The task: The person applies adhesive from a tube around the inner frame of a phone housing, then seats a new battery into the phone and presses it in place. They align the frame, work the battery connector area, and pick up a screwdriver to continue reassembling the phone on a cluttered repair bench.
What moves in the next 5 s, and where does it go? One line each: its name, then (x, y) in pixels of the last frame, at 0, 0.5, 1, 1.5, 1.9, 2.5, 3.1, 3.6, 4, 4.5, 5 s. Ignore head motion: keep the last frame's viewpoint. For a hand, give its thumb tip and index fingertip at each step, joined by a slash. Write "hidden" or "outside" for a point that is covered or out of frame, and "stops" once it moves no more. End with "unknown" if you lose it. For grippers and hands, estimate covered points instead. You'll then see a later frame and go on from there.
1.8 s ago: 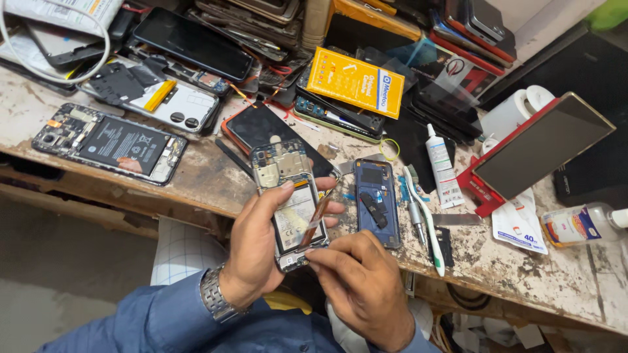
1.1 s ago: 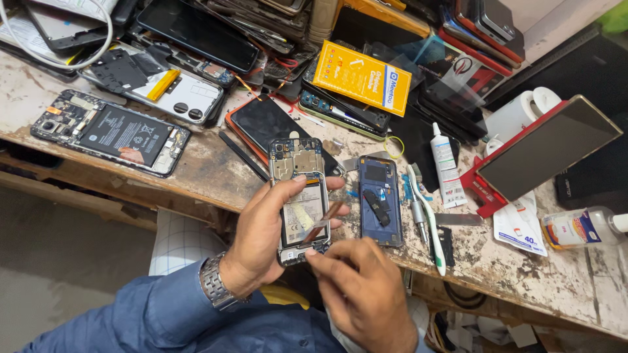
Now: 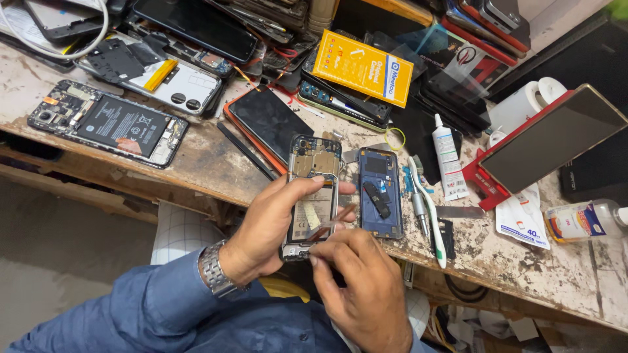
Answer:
opened Samsung phone with orange flex cable: (312, 198) (310, 200) (310, 198) (337, 189) (331, 183) (335, 196) (328, 194) (323, 193) (319, 193) (318, 194) (325, 197)
left hand: (315, 176)/(346, 186) (314, 175)/(343, 188) (309, 172)/(342, 182) (329, 246)/(347, 182) (324, 236)/(337, 180) (320, 251)/(335, 190) (315, 244)/(331, 189) (317, 243)/(336, 191) (314, 243)/(332, 191) (313, 249)/(331, 196) (316, 249)/(335, 195)
right hand: (314, 263)/(316, 249) (313, 272)/(305, 252) (315, 267)/(310, 255) (336, 252)/(341, 244) (354, 246)/(371, 220) (360, 222)/(366, 202) (350, 228)/(354, 203) (339, 251)/(335, 240) (339, 258)/(326, 238) (329, 266)/(316, 240) (351, 246)/(377, 206)

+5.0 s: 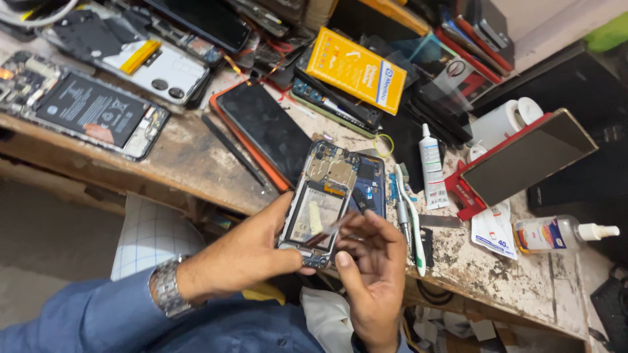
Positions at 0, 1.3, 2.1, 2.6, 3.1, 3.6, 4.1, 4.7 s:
opened Samsung phone with orange flex cable: (319, 205) (317, 250) (363, 194) (353, 176) (348, 174) (346, 176) (343, 178) (336, 149)
left hand: (307, 259)/(329, 203) (316, 269)/(323, 230) (363, 209)/(367, 178) (350, 190)/(351, 165) (354, 181)/(356, 161) (348, 184)/(351, 164) (346, 184)/(348, 158) (351, 146)/(349, 122)
right hand: (341, 256)/(370, 216) (333, 245)/(358, 207) (378, 193)/(406, 159) (372, 174)/(395, 144) (360, 178)/(371, 167) (361, 179)/(368, 173) (361, 178)/(370, 170) (342, 210)/(353, 198)

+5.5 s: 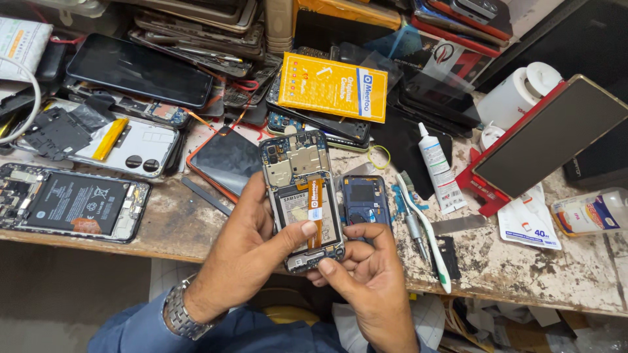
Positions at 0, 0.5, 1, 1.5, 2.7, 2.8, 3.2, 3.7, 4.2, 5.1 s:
opened Samsung phone with orange flex cable: (303, 202) (306, 206) (307, 232) (308, 241) (306, 245) (305, 244) (306, 252) (304, 256) (296, 249) (294, 249)
left hand: (309, 227)/(302, 174) (309, 235)/(302, 178) (311, 259)/(311, 209) (305, 266)/(304, 221) (307, 267)/(302, 226) (304, 268)/(302, 219) (306, 273)/(305, 228) (302, 282)/(302, 236) (294, 271)/(295, 228) (293, 270)/(289, 229)
right hand: (328, 261)/(347, 232) (327, 266)/(351, 238) (346, 244)/(369, 206) (330, 232)/(339, 210) (322, 234)/(334, 218) (322, 235)/(334, 219) (324, 246)/(336, 215) (325, 252)/(340, 222) (305, 248)/(344, 179) (299, 247)/(335, 188)

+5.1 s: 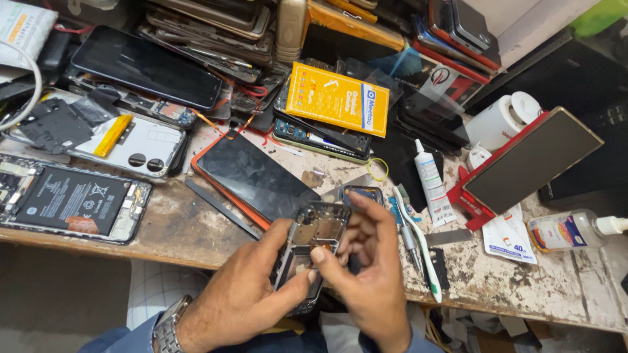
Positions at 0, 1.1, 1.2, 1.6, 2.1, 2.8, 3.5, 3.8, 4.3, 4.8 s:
opened Samsung phone with orange flex cable: (310, 256) (300, 259) (302, 258) (300, 260) (300, 263) (300, 268) (297, 275) (297, 275) (302, 278) (303, 279)
left hand: (311, 277)/(305, 236) (302, 281)/(290, 231) (303, 281)/(294, 233) (304, 278)/(296, 235) (303, 279)/(299, 236) (303, 286)/(294, 242) (303, 294)/(297, 255) (300, 294)/(292, 252) (302, 299)/(295, 262) (306, 298)/(297, 252)
right hand: (315, 254)/(352, 198) (309, 260)/(316, 247) (309, 261)/(316, 248) (307, 261)/(303, 246) (309, 256)/(321, 244) (311, 267)/(310, 249) (311, 266)/(314, 255) (310, 264)/(314, 251) (315, 260)/(328, 228) (312, 261)/(336, 225)

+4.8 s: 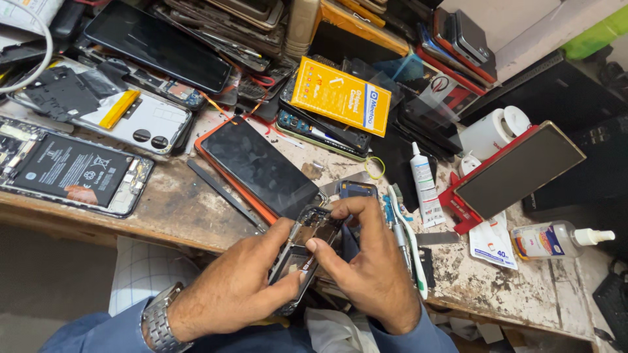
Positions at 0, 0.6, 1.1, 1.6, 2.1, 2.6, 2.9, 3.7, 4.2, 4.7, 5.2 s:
opened Samsung phone with orange flex cable: (302, 259) (270, 218) (284, 228) (287, 234) (291, 232) (294, 235) (305, 245) (315, 256) (321, 281) (322, 282) (325, 285)
small black speaker module: hidden (360, 235) (365, 223) (380, 218) (365, 225) stops
black motherboard cover plate: (426, 267) (426, 267) (426, 267) (426, 267) (426, 267) (426, 267) (429, 279) (486, 277) (332, 240) (330, 244) (331, 246)
left hand: (304, 277)/(298, 234) (273, 229)/(270, 186) (288, 239)/(286, 197) (291, 245)/(286, 195) (297, 243)/(296, 193) (297, 250)/(295, 202) (307, 258)/(305, 213) (318, 268)/(321, 227) (328, 281)/(333, 243) (328, 286)/(334, 246) (322, 264)/(337, 249)
right hand: (312, 242)/(338, 210) (388, 243)/(391, 232) (382, 235)/(383, 227) (397, 225)/(397, 218) (399, 246)/(401, 238) (445, 306)/(447, 271) (453, 309)/(455, 291) (499, 292)/(523, 276) (366, 262)/(373, 235) (356, 257)/(360, 231) (358, 259)/(363, 230)

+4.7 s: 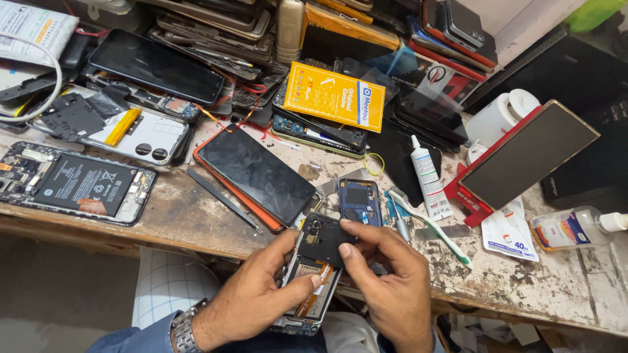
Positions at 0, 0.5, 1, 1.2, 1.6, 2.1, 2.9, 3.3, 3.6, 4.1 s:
opened Samsung phone with orange flex cable: (309, 277) (311, 279) (310, 280) (312, 280) (303, 274) (304, 276) (301, 278) (298, 278) (299, 277) (281, 244)
black motherboard cover plate: (327, 241) (326, 243) (322, 247) (324, 248) (312, 239) (311, 240) (309, 240) (308, 241) (308, 239) (268, 205)
left hand: (314, 280)/(322, 241) (307, 258)/(325, 244) (298, 256)/(318, 250) (303, 257)/(322, 248) (306, 258)/(314, 241) (305, 258)/(314, 242) (302, 260)/(309, 252) (300, 261)/(307, 249) (299, 260)/(307, 248) (265, 232)/(270, 214)
right hand: (343, 251)/(346, 224) (342, 252)/(346, 223) (352, 251)/(351, 228) (354, 249)/(353, 239) (341, 256)/(344, 215) (339, 266)/(348, 214) (332, 273)/(346, 213) (326, 271)/(343, 218) (326, 263)/(345, 214) (303, 287)/(327, 236)

